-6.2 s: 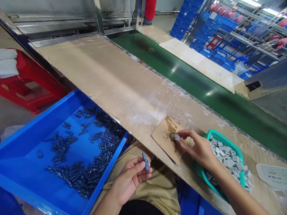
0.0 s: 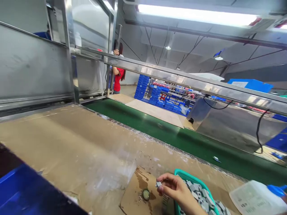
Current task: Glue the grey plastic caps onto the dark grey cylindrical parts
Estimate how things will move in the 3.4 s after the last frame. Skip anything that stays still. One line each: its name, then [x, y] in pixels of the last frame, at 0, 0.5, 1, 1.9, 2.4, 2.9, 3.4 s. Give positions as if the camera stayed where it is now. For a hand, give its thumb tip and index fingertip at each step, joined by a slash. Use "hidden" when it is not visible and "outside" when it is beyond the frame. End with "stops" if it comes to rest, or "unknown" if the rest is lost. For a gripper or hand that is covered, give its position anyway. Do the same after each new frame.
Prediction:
grey plastic cap: [159, 185] [154, 183] [155, 185] [151, 194] [151, 196] [155, 205] outside
right hand: [159, 188]/[158, 183] [155, 186]/[161, 180] [158, 191]/[165, 186] [154, 199]/[162, 196] [154, 200]/[162, 197] [160, 214]/[170, 206] outside

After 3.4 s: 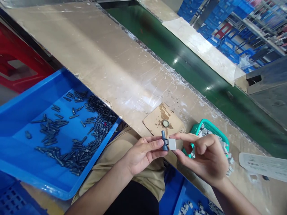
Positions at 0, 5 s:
left hand: [164, 142]/[166, 138] [130, 149]/[126, 141]
right hand: [176, 150]/[200, 154] [183, 122]/[181, 117]

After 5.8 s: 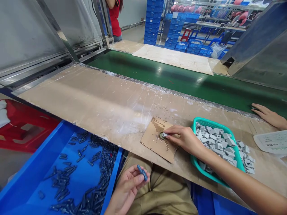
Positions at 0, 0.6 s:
grey plastic cap: [164, 135] [180, 136]
dark grey cylindrical part: [142, 173] [166, 145]
left hand: [145, 176]/[143, 169] [168, 149]/[165, 144]
right hand: [167, 135]/[162, 133] [181, 139]/[175, 132]

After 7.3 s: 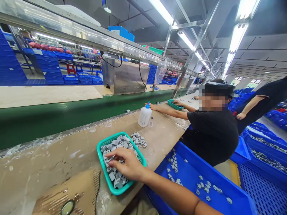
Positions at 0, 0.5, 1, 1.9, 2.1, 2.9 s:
grey plastic cap: hidden [89, 170] [76, 190] outside outside [64, 212]
right hand: [108, 166]/[104, 157] [88, 180]/[87, 164] [74, 196]/[75, 191] outside/[67, 214] outside/[69, 212] [63, 214]/[64, 208]

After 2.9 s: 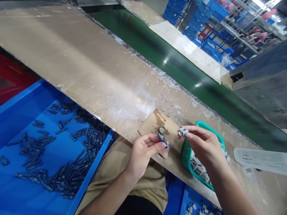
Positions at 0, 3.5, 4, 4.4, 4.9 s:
grey plastic cap: hidden [186, 132] [167, 130] [165, 130] [178, 126]
dark grey cylindrical part: hidden [75, 146] [117, 152] [138, 162] [150, 156]
left hand: [167, 143]/[162, 141] [80, 154]/[79, 150] [115, 146]/[123, 156] [142, 166]/[145, 158] [154, 157]/[149, 155]
right hand: [184, 133]/[182, 129] [188, 134]/[183, 127] [169, 131]/[171, 128] [167, 132]/[169, 129] [180, 129]/[182, 124]

